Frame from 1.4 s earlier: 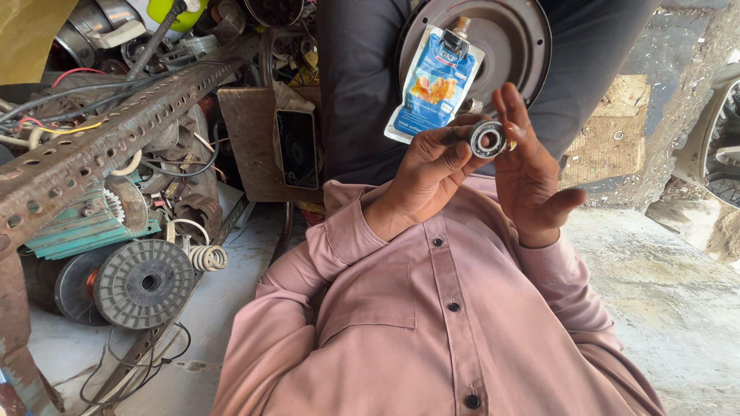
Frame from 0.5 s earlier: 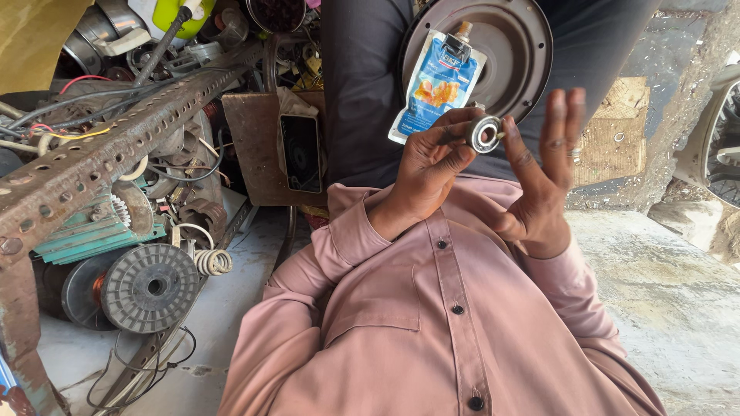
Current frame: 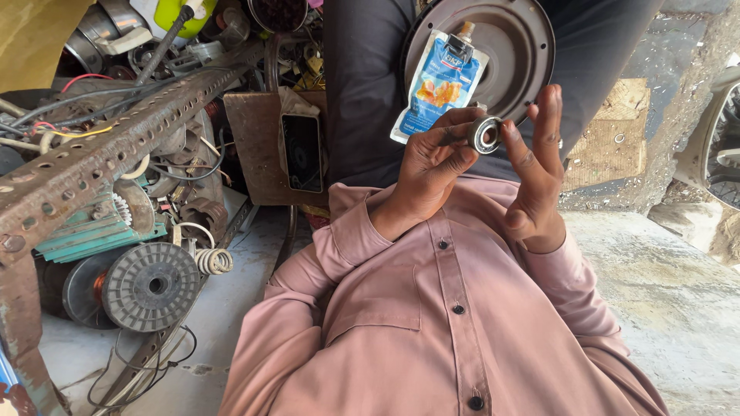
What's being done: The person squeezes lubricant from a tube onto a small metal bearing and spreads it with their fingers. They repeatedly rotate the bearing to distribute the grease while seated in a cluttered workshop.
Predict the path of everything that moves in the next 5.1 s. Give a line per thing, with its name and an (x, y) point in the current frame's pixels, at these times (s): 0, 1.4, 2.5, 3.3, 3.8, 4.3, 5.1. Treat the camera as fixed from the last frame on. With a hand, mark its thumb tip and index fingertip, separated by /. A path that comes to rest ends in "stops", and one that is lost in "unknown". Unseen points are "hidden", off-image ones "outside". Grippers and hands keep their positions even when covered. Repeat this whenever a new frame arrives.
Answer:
small metal ball bearing: (487, 135) (490, 144) (499, 152) (490, 142) (493, 144) (494, 149) (502, 145)
left hand: (471, 154)/(479, 132) (464, 153)/(482, 137) (473, 154)/(491, 142) (474, 160)/(481, 135) (470, 156)/(485, 139) (471, 160)/(485, 142) (479, 160)/(488, 145)
right hand: (519, 216)/(503, 123) (611, 195)/(508, 140) (514, 192)/(532, 111) (475, 222)/(507, 130) (520, 224)/(507, 130) (625, 204)/(522, 129) (617, 193)/(521, 142)

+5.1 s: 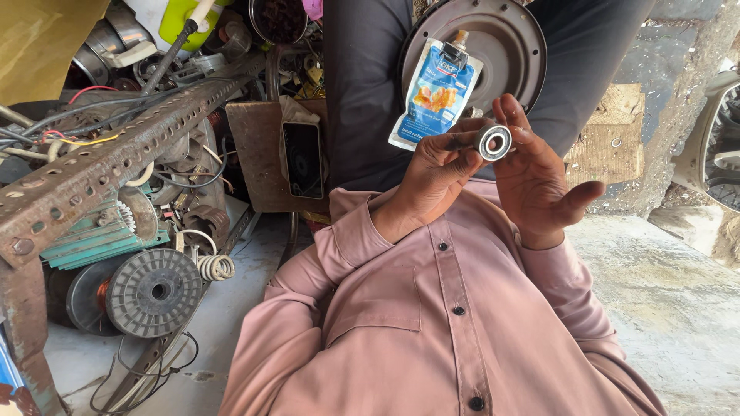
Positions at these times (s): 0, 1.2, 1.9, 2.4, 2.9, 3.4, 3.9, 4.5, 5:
small metal ball bearing: (495, 142) (490, 149) (484, 144) (476, 136) stops
left hand: (473, 158)/(482, 143) (491, 165)/(495, 148) (462, 133)/(481, 127) (454, 134)/(471, 134) (459, 140)/(468, 139) (460, 137)/(468, 151) (452, 128)/(475, 100) (452, 130)/(476, 120) (455, 131)/(476, 105)
right hand: (609, 186)/(514, 138) (605, 205)/(546, 105) (523, 222)/(527, 129) (611, 178)/(529, 114) (564, 218)/(499, 121) (513, 221)/(499, 123) (490, 212)/(502, 122) (552, 208)/(503, 133) (503, 206)/(499, 133)

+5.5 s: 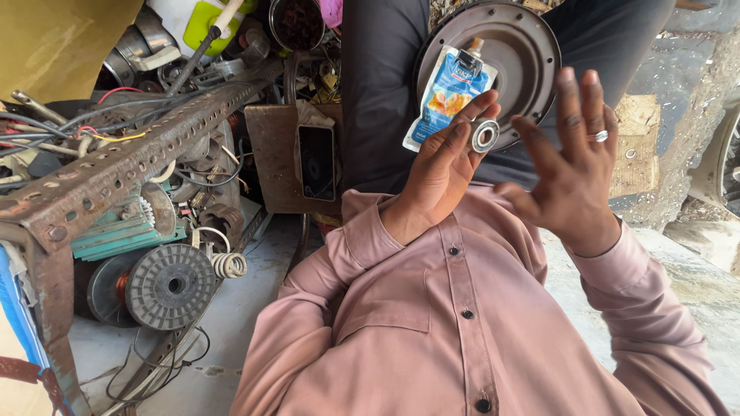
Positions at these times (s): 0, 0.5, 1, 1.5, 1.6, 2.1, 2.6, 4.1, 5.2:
small metal ball bearing: (486, 135) (485, 136) (491, 143) (465, 124) (442, 121) (94, 237) outside (438, 148) (473, 138)
dark cloth rag: (582, 184) (582, 184) (582, 184) (582, 184) (582, 184) (582, 184) (579, 34) hidden hidden
left hand: (460, 124)/(485, 108) (462, 120)/(494, 97) (469, 128)/(499, 104) (438, 119)/(464, 95) (412, 120)/(437, 111) (73, 267)/(90, 224) outside (412, 134)/(441, 126) (447, 145)/(466, 128)
right hand: (497, 184)/(516, 116) (517, 242)/(492, 157) (583, 198)/(508, 124) (616, 159)/(529, 137) (589, 157)/(545, 113) (477, 98)/(493, 87) (488, 73)/(536, 25) (556, 199)/(563, 194) (472, 234)/(459, 150)

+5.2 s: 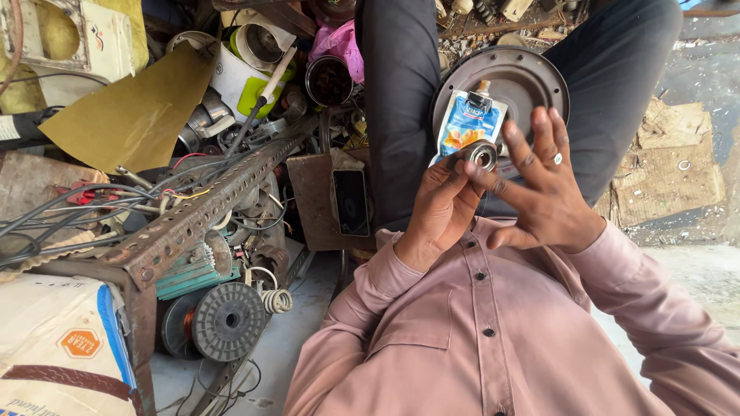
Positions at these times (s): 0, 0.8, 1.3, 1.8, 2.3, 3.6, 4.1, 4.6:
small metal ball bearing: (483, 157) (482, 164) (481, 162) (481, 161) (480, 160) (485, 162) (483, 163) (499, 175)
left hand: (460, 165)/(477, 149) (460, 172)/(476, 154) (459, 169)/(474, 155) (460, 168)/(474, 155) (457, 167)/(474, 152) (463, 173)/(479, 156) (461, 169)/(479, 151) (490, 184)/(499, 161)
right hand: (488, 243)/(470, 169) (506, 232)/(490, 156) (500, 231)/(486, 157) (525, 230)/(501, 157) (523, 228)/(514, 153) (583, 226)/(500, 152) (514, 199)/(531, 132) (498, 191)/(513, 158)

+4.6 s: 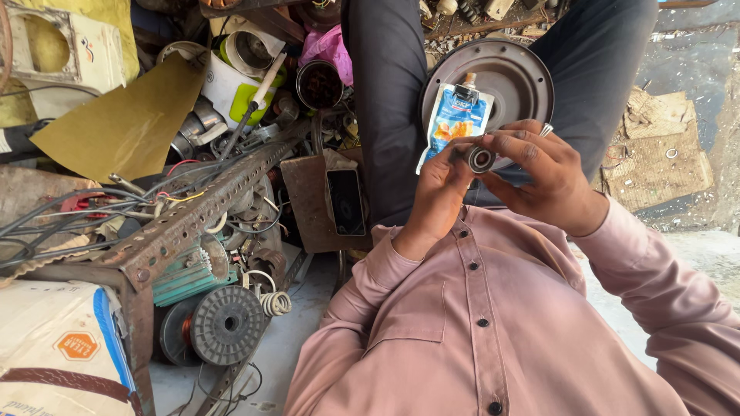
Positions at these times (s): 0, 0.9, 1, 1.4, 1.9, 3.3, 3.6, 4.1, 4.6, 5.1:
small metal ball bearing: (481, 158) (462, 154) (460, 148) (460, 147) (460, 145) stops
left hand: (473, 168)/(481, 145) (464, 153)/(468, 132) (462, 149)/(468, 130) (461, 149)/(466, 130) (460, 148)/(466, 128) (460, 147)/(465, 130) (460, 147)/(464, 126) stops
right hand: (481, 174)/(490, 138) (502, 234)/(494, 143) (508, 237)/(507, 145) (513, 233)/(501, 143) (515, 227)/(511, 135) (515, 220)/(503, 133) (500, 221)/(479, 135) (512, 227)/(490, 141) stops

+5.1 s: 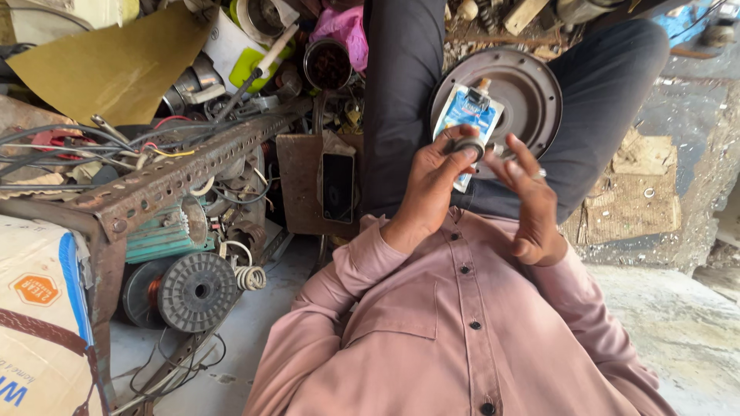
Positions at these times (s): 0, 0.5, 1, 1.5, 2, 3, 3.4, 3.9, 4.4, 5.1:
small metal ball bearing: (467, 149) (467, 149) (468, 144) (466, 145) (475, 148) (471, 145) (460, 143) (473, 149) (487, 170) (481, 172)
left hand: (470, 152)/(478, 134) (469, 151)/(475, 134) (470, 148)/(477, 131) (468, 149)/(474, 132) (476, 152)/(483, 137) (472, 152)/(479, 134) (462, 150)/(470, 139) (474, 156)/(483, 150) (491, 177)/(486, 160) (484, 176)/(481, 160)
right hand: (512, 246)/(505, 157) (513, 245)/(515, 155) (522, 244)/(515, 156) (524, 242)/(525, 154) (531, 244)/(529, 155) (532, 232)/(529, 139) (516, 233)/(516, 146) (518, 247)/(520, 165) (516, 276)/(548, 184) (501, 254)/(543, 165)

